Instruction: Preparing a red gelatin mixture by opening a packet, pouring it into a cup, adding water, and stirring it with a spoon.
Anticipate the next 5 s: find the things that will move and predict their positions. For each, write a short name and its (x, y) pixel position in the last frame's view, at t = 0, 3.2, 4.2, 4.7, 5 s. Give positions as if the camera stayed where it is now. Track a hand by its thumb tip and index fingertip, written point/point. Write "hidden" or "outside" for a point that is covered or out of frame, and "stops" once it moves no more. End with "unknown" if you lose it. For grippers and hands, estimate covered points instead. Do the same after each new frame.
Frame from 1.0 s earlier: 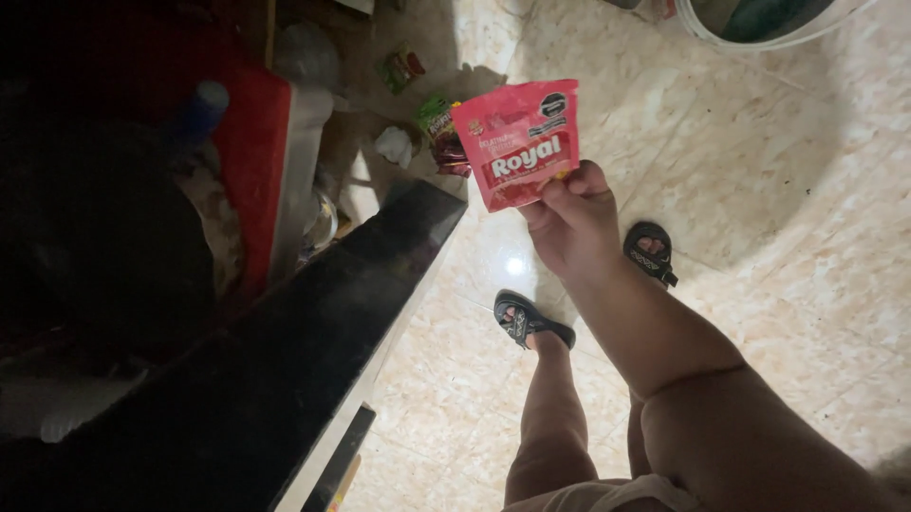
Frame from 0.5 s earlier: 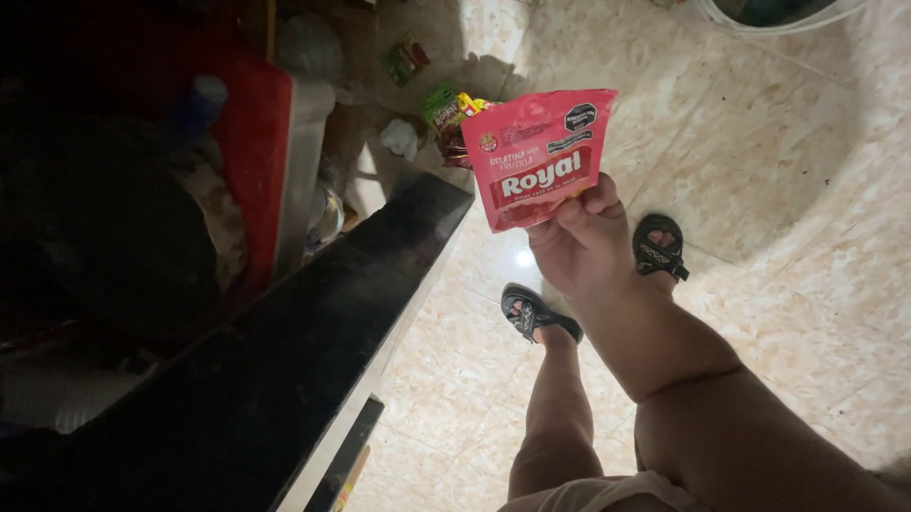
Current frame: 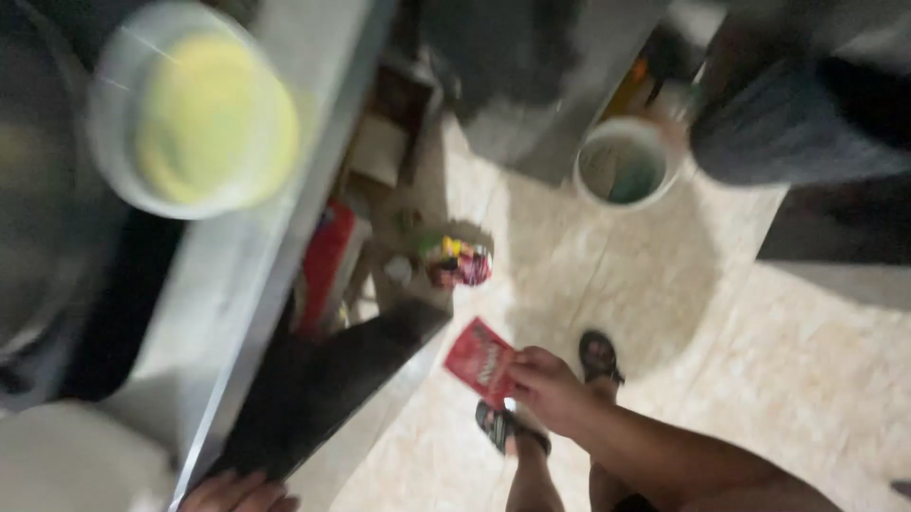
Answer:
pink Royal gelatin packet: (481, 361) hidden hidden outside outside

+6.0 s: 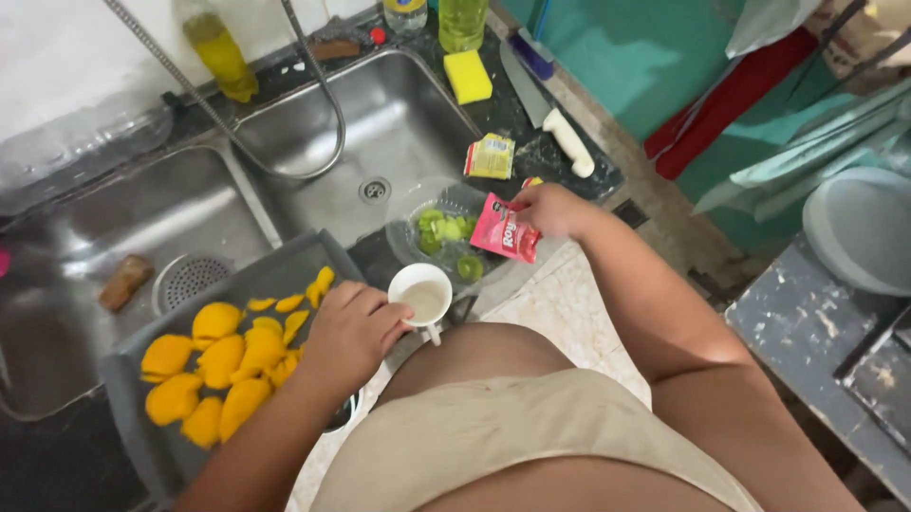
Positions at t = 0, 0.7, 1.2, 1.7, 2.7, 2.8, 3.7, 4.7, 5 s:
pink Royal gelatin packet: (505, 229) (608, 83) (561, 180) (575, 217) (722, 261) (721, 263) hidden (532, 239) (496, 240)
white cup: (420, 297) (467, 231) stops
left hand: (408, 322)/(403, 316) (447, 281)/(435, 259) (564, 180)/(550, 167) (571, 216)/(563, 216) (749, 296)/(737, 313) (718, 302)/(733, 331) (637, 300)/(620, 328) (532, 243)/(521, 246) (507, 245)/(488, 255)
right hand: (516, 220)/(514, 210) (607, 99)/(602, 84) (555, 194)/(542, 167) (584, 214)/(585, 204) (787, 265)/(750, 250) (772, 244)/(741, 232) (812, 221)/(780, 257) (750, 153)/(748, 172) (554, 32)/(554, 32)

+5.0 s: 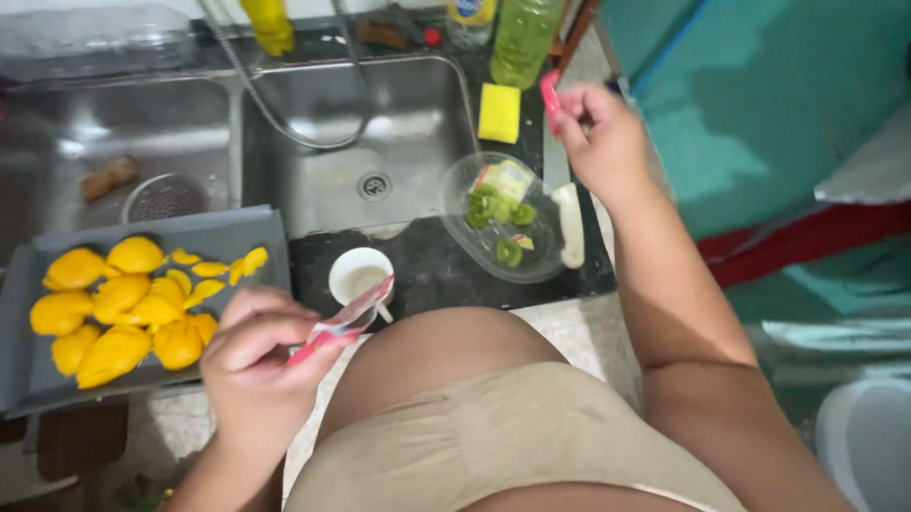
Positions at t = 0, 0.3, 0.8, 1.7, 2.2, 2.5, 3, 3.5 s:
pink Royal gelatin packet: (344, 319) (349, 293) (370, 236) (377, 232) (378, 225) (380, 228) (455, 191) (533, 144)
narrow pink packet strip: (551, 98) (524, 173) stops
left hand: (355, 330)/(324, 332) (351, 295)/(322, 302) (354, 246)/(343, 232) (338, 266)/(330, 264) (324, 250)/(321, 226) (338, 227)/(337, 215) (377, 236)/(367, 196) (388, 322)/(351, 247)
right hand: (563, 110)/(562, 109) (510, 144)/(513, 134) (396, 217)/(376, 204) (407, 226)/(410, 203) (404, 225)/(402, 211) (407, 222)/(397, 216) (475, 181)/(482, 172) (549, 135)/(554, 125)

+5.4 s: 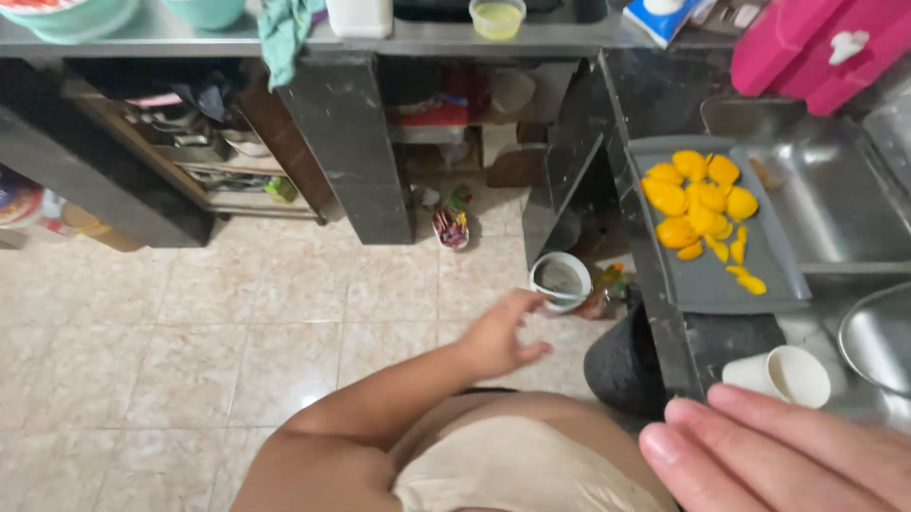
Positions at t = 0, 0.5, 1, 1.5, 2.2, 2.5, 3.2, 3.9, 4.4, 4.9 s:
teal bowl with strainer of strawberries: (204, 11) (204, 11) (204, 11) (204, 11) outside outside outside outside stops
left hand: (548, 352)/(552, 300) (315, 274)/(304, 243) (258, 192)/(253, 174) (149, 153)/(143, 148) outside outside outside outside outside outside
right hand: (689, 479)/(646, 432) (455, 221)/(456, 192) (485, 241)/(498, 230) (301, 85)/(294, 72) outside outside (240, 8)/(253, 12) (248, 7)/outside unknown

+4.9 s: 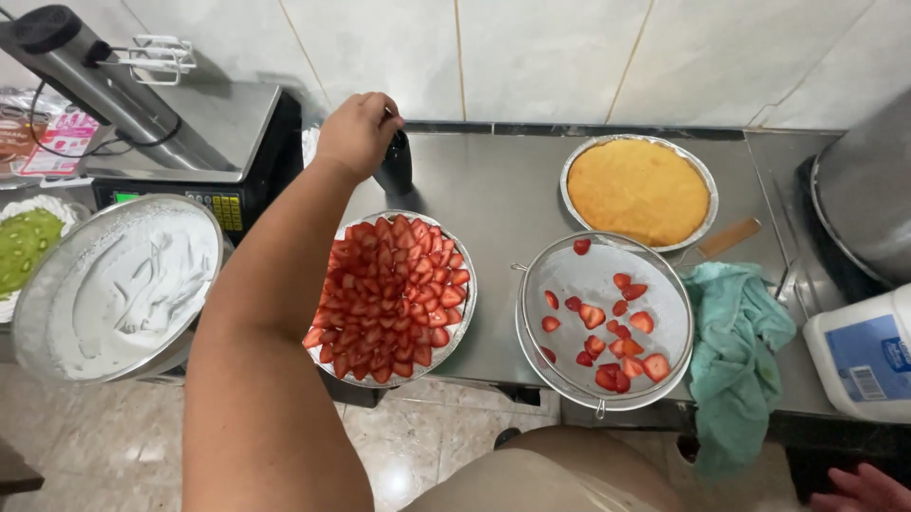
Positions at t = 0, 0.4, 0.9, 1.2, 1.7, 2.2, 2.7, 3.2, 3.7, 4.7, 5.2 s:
metal spoon: (390, 112) (453, 117) outside outside outside hidden hidden hidden hidden outside hidden
left hand: (392, 113)/(388, 117) (459, 151)/(465, 153) outside outside outside outside unknown
right hand: outside/(857, 465) outside/(898, 506) outside outside unknown

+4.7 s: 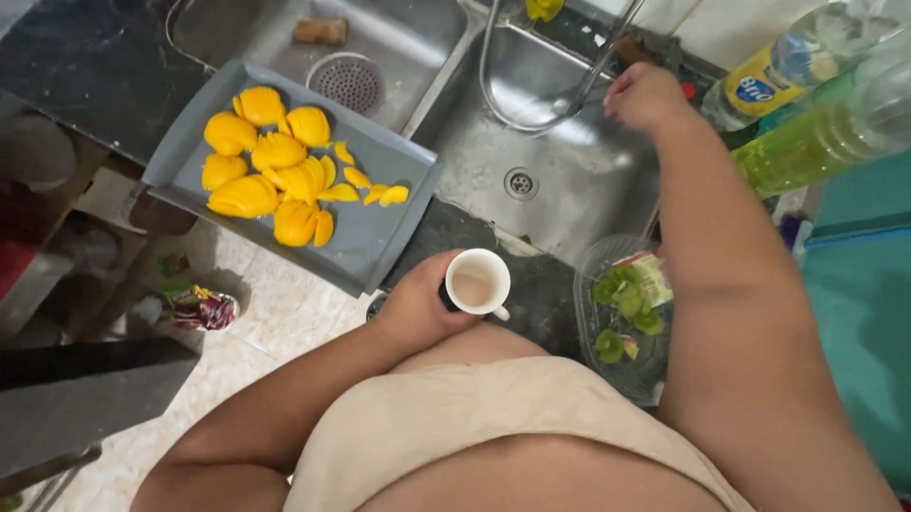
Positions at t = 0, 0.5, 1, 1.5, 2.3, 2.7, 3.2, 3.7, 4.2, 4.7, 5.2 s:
white cup: (477, 282) (529, 197) (593, 54) (571, 115) (492, 288) stops
metal spoon: (605, 104) (657, 75) (756, 64) (656, 107) (508, 284) (505, 289) (507, 279) (506, 288) (500, 297) (501, 289) (511, 292)
left hand: (482, 312)/(479, 257) (523, 230)/(527, 173) (592, 88)/(578, 41) (573, 151)/(561, 99) (498, 317)/(499, 258) (493, 318)/(491, 255) (495, 319)/(492, 255) (493, 320)/(488, 255) (492, 319)/(486, 254) (494, 320)/(489, 255) (491, 319)/(493, 259)
right hand: (611, 104)/(605, 108) (680, 55)/(690, 58) (816, 60)/(808, 56) (717, 102)/(706, 103) (507, 289)/(504, 281) (507, 291)/(503, 285) (507, 290)/(503, 286) (506, 295)/(499, 288) (503, 297)/(499, 290) (501, 292)/(499, 289) (508, 302)/(503, 295)

